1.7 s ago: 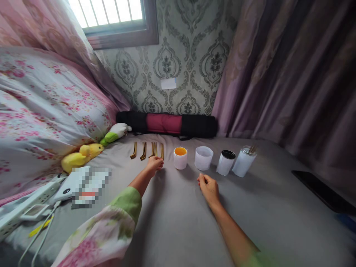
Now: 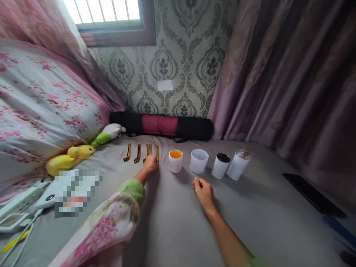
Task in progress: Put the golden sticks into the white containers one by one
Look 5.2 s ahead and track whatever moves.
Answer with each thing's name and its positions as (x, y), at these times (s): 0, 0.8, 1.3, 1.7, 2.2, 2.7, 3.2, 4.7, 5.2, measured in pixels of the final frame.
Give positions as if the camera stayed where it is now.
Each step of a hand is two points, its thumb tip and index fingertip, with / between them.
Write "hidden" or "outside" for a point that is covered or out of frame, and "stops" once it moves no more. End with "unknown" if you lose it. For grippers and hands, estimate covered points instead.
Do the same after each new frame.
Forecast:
golden stick: (157, 153) (157, 153) (157, 153) (157, 153) (157, 152) (158, 153) (159, 157) (163, 170) (164, 171)
left hand: (157, 162)/(157, 161) (156, 161)/(157, 161) (156, 161)/(157, 161) (156, 160)/(157, 161) (157, 160)/(157, 161) (158, 160)/(159, 160) (160, 163)/(161, 163) (170, 180)/(171, 177) (172, 181)/(174, 178)

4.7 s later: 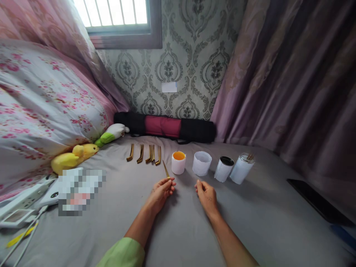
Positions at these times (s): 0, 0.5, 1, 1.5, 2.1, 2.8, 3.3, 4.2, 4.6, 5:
golden stick: (166, 171) (167, 172) (167, 166) (175, 165) (187, 184) (192, 184) (197, 181) (202, 180) stops
left hand: (173, 181)/(174, 179) (175, 183)/(177, 179) (176, 183)/(177, 180) (176, 187)/(181, 182) (179, 192)/(186, 186) (181, 196)/(187, 191) (180, 196)/(187, 191) (180, 191)/(186, 190) (182, 187)/(184, 188) (183, 187)/(186, 188)

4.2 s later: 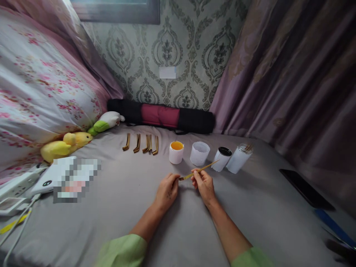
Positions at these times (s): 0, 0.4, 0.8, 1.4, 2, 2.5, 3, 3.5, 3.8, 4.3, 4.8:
golden stick: (200, 170) (199, 170) (200, 170) (197, 171) (199, 173) (198, 174) (199, 176) (203, 178) stops
left hand: (178, 180)/(183, 178) (180, 176)/(182, 177) (181, 176)/(184, 177) (184, 181)/(186, 179) (184, 183)/(185, 181) (182, 183)/(185, 181) (183, 184)/(186, 182) (185, 186)/(187, 182) (186, 187)/(187, 182) (187, 188)/(188, 182) (188, 189)/(190, 184)
right hand: (195, 171)/(192, 171) (196, 170)/(193, 171) (195, 170)/(193, 171) (194, 172)/(191, 173) (195, 173)/(192, 174) (194, 174)/(192, 174) (197, 174)/(195, 175) (227, 167)/(220, 167) (228, 166)/(223, 167) (226, 164)/(221, 166) (226, 163)/(222, 167)

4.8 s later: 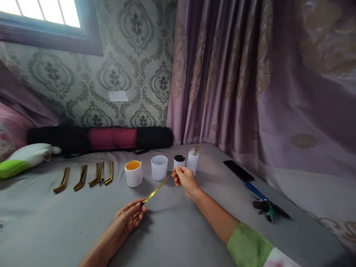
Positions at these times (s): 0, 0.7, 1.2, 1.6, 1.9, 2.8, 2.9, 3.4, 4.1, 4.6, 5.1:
golden stick: (159, 187) (190, 164) (202, 146) (205, 141) (204, 140) (198, 146) (197, 147) (197, 150) stops
left hand: (144, 206)/(147, 200) (135, 206)/(138, 200) stops
right hand: (175, 166)/(174, 171) (204, 147)/(203, 150) (216, 131)/(215, 134) (216, 127)/(214, 130) (215, 125)/(213, 128) (205, 129)/(204, 132) (203, 131)/(201, 135) (199, 140)/(198, 144) (198, 144)/(197, 148) stops

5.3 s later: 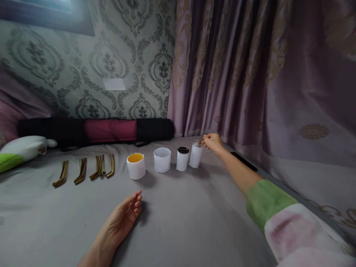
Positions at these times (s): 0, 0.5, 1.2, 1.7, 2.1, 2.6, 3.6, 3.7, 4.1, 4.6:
left hand: (138, 198)/(140, 192) (139, 198)/(140, 192) (136, 195)/(138, 192) (135, 195)/(138, 192) (136, 195)/(138, 192) (138, 194)/(139, 191) (110, 179)/(109, 179) (106, 177)/(106, 177) (105, 172)/(108, 169) (100, 171)/(101, 172)
right hand: (204, 136)/(202, 140) (208, 136)/(206, 139) (205, 139)/(203, 142) (184, 156)/(183, 159) (165, 170)/(164, 175) (161, 176)/(159, 183) stops

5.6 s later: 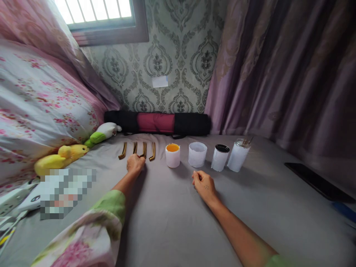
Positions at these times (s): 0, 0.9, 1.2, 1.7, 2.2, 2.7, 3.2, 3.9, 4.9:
golden stick: (154, 151) (154, 151) (154, 151) (154, 151) (154, 151) (154, 150) (154, 150) (155, 150) (158, 158)
left hand: (142, 158)/(141, 159) (152, 155)/(152, 156) (154, 158)/(153, 157) (153, 158)/(154, 156) (153, 158)/(154, 156) (154, 157)/(154, 156) (154, 156)/(154, 156) (155, 152)/(155, 153) (160, 162)/(162, 162)

